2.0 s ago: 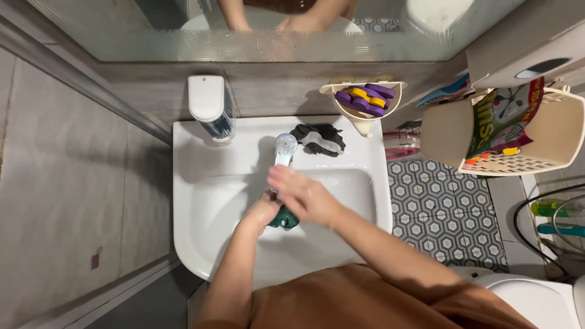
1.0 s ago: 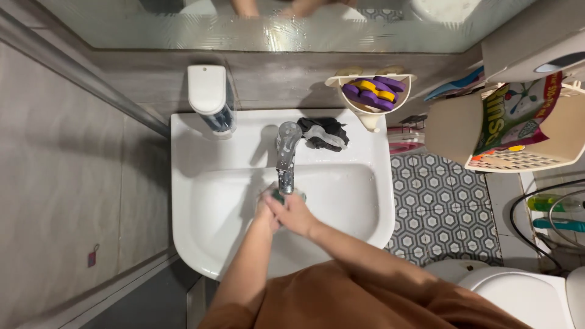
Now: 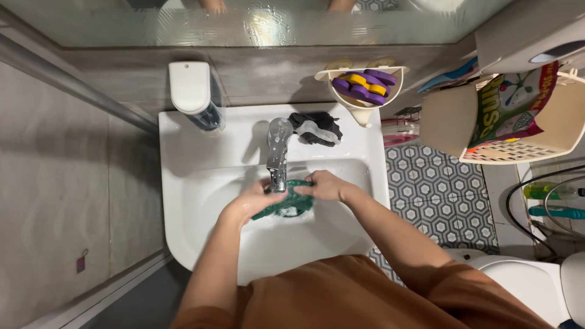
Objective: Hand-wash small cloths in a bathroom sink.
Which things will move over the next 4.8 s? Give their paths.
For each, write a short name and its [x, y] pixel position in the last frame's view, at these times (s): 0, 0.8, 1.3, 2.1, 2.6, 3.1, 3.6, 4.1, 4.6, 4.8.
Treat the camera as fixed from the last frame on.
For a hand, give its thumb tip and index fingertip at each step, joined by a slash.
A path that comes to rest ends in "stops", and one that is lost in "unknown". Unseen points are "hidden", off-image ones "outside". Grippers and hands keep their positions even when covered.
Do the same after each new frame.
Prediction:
dark green cloth: [289, 199] [283, 217] [290, 206] [302, 199] [326, 182] [340, 208] [247, 208] [245, 207] [293, 191] [282, 199]
chrome faucet lever: [279, 141] [279, 141] [279, 141] [279, 141] [279, 141] [279, 141] [279, 141] [279, 141] [279, 152] [279, 155]
left hand: [285, 194]/[280, 184] [280, 188]/[281, 184] [287, 185]/[289, 190] [339, 195]/[333, 185] [341, 182]/[333, 180] [336, 180]/[334, 182] [232, 186]/[234, 190] [231, 182]/[234, 184] [292, 186]/[282, 175] [272, 186]/[271, 182]
right hand: [296, 191]/[305, 192] [275, 192]/[278, 191] [296, 185]/[300, 192] [337, 178]/[313, 193] [349, 171]/[327, 176] [336, 190]/[330, 181] [262, 237]/[268, 222] [314, 219]/[314, 220] [274, 115]/[246, 134] [281, 148]/[283, 179]

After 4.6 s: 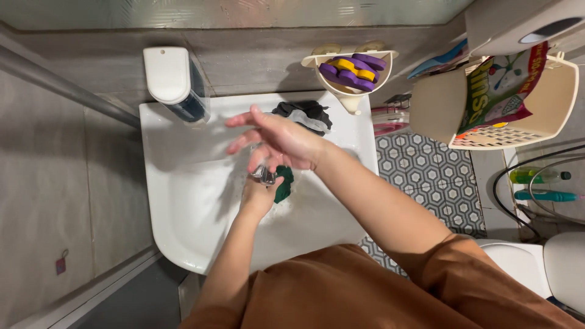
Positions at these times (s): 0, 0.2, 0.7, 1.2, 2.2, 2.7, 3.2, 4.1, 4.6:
dark green cloth: [282, 184] [271, 192] [279, 192] [275, 203] [277, 200] [288, 186] [283, 184] [292, 189] [282, 182]
chrome faucet lever: [264, 145] [264, 146] [267, 134] stops
left hand: [281, 179]/[271, 168] [261, 180]/[260, 175] [280, 171]/[276, 174] [267, 169]/[271, 170] [271, 173]/[271, 174] [272, 191]/[265, 182] [267, 179]/[264, 167] [280, 177]/[279, 178] [276, 177]/[275, 179]
right hand: [258, 103]/[229, 125] [267, 139]/[270, 172] [288, 164]/[282, 166] [266, 180]/[263, 180] [269, 178]/[266, 173] [302, 158]/[298, 164] [285, 162]/[284, 178] [299, 169]/[291, 175] [273, 181]/[274, 183]

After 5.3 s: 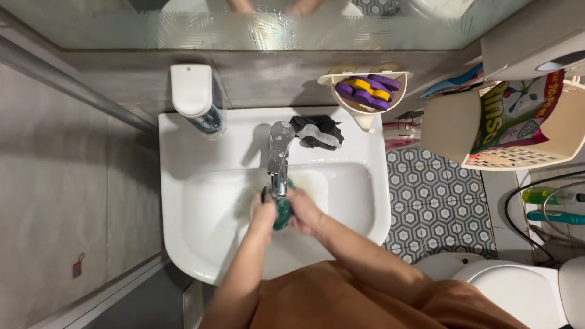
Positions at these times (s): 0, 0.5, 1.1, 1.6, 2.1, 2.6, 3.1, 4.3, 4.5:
dark green cloth: [282, 209] [287, 208] [285, 203] [284, 198] [283, 205] [263, 188] [292, 192] [285, 218] [295, 223]
left hand: [268, 192]/[269, 192] [271, 178]/[274, 182] [274, 175]/[282, 176] [258, 177]/[274, 178] [262, 175]/[269, 182] [271, 179]/[273, 180] [253, 172]/[270, 175] [278, 193]/[273, 184] [288, 186]/[290, 194]
right hand: [280, 187]/[273, 189] [283, 178]/[279, 185] [297, 179]/[283, 189] [306, 171]/[282, 182] [286, 194]/[289, 203] [275, 203]/[277, 206] [300, 177]/[300, 182] [288, 187]/[285, 191] [289, 183]/[289, 198]

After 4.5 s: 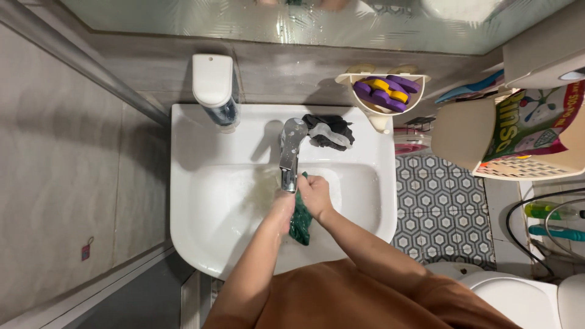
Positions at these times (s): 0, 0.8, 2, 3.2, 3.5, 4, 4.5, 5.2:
dark green cloth: [301, 218] [308, 197] [294, 207] [292, 201] [267, 184] [271, 200] [269, 203] [278, 180]
left hand: [295, 180]/[296, 189] [292, 190]/[292, 184] [276, 174]/[283, 177] [265, 171]/[279, 172] [272, 169]/[277, 177] [253, 173]/[258, 179] [251, 176]/[255, 181] [272, 174]/[283, 173]
right hand: [298, 177]/[297, 192] [318, 167]/[311, 179] [291, 177]/[282, 180] [286, 183]/[277, 184] [280, 183]/[280, 183] [298, 198]/[299, 187] [298, 195]/[295, 191] [278, 184]/[283, 185]

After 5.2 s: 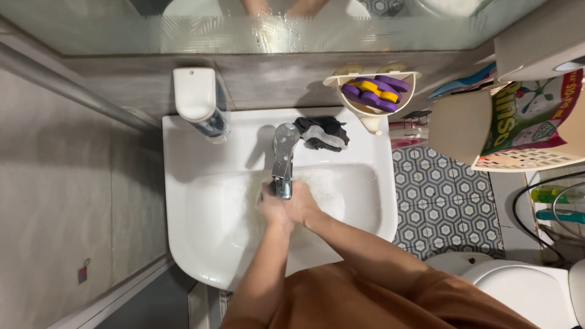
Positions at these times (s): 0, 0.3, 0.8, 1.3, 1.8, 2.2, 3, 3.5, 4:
dark green cloth: [272, 188] [282, 206] [302, 213] [297, 213] [292, 221] [283, 209] [312, 197] [282, 209] [298, 205]
left hand: [265, 183]/[277, 181] [259, 181]/[267, 181] [287, 184]/[293, 190] [285, 194]/[289, 190] [283, 193]/[294, 197] [272, 198]/[272, 187] [281, 200]/[278, 192] [258, 192]/[282, 189] [279, 196]/[285, 198]
right hand: [272, 194]/[277, 194] [283, 204]/[280, 193] [299, 184]/[297, 196] [310, 171]/[300, 183] [297, 180]/[291, 189] [287, 198]/[281, 194] [322, 179]/[316, 179] [282, 191]/[275, 191] [298, 167]/[293, 171]

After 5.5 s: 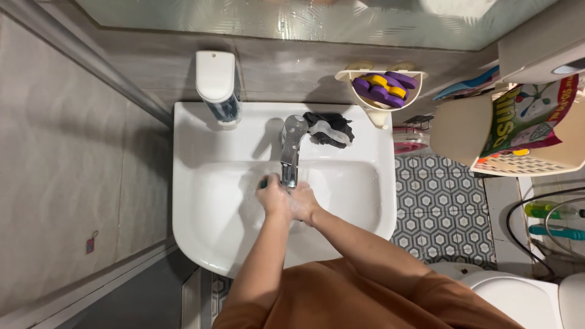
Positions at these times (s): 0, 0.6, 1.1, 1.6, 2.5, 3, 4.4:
dark green cloth: [265, 184] [283, 190] [306, 191] [299, 215] [310, 169] [278, 112] [284, 191]
left hand: [274, 173]/[277, 178] [269, 169]/[276, 180] [278, 173]/[292, 170] [283, 171]/[286, 174] [250, 160]/[263, 157] [279, 105]/[288, 103] [264, 165]/[272, 173]
right hand: [281, 196]/[283, 196] [298, 172]/[280, 193] [300, 190]/[301, 166] [290, 187]/[287, 179] [309, 167]/[306, 163] [302, 93]/[292, 116] [293, 191]/[290, 182]

